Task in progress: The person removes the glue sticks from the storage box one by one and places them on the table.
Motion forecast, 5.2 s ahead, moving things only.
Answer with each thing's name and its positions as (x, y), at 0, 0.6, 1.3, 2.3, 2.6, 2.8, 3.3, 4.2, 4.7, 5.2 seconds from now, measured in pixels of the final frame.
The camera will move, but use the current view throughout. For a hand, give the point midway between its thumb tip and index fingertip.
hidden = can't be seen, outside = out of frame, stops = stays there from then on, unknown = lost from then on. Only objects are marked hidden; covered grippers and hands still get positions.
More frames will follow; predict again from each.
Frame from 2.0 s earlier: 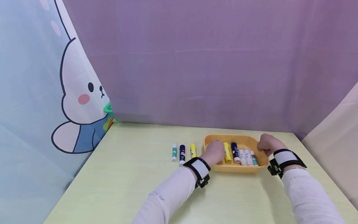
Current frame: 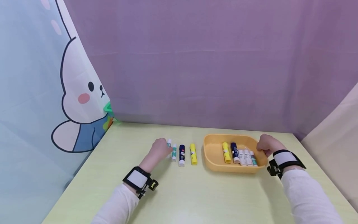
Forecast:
small white and teal glue stick: (168, 146) (167, 153) (168, 154) (170, 154) (170, 153) (170, 153) (170, 154) (166, 157) (166, 157) hidden
left hand: (169, 150) (166, 154) (168, 155) (169, 155) (169, 155) (169, 155) (169, 155) (171, 148) (185, 125) (203, 115)

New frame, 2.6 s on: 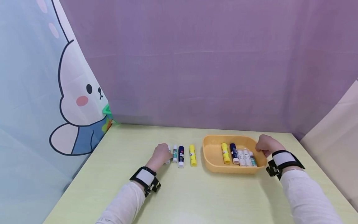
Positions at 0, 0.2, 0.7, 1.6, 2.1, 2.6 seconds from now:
left hand: (168, 157) (168, 157) (168, 157) (170, 150) (184, 126) (202, 116)

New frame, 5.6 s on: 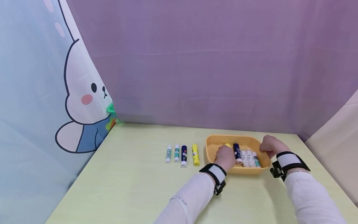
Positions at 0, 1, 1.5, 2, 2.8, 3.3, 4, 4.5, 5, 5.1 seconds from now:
yellow glue stick: (228, 149) (228, 148) (227, 144) (223, 140) (202, 134) (185, 132) (166, 138) (160, 146) stops
left hand: (229, 156) (230, 157) (230, 153) (223, 149) (200, 137) (184, 135) (164, 141) (160, 151) stops

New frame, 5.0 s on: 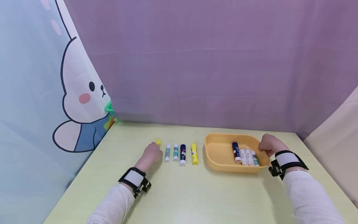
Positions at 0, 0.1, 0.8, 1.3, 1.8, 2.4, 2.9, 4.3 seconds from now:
left hand: (157, 152) (157, 151) (161, 152) (161, 153) (161, 152) (161, 152) (161, 150) (193, 121)

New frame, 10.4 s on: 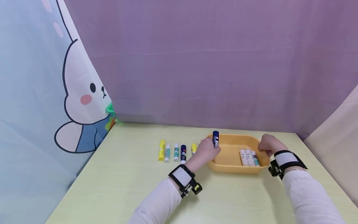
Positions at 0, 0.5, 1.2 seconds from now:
navy blue glue stick: (215, 141) (202, 136) (170, 137)
left hand: (216, 147) (202, 143) (169, 142)

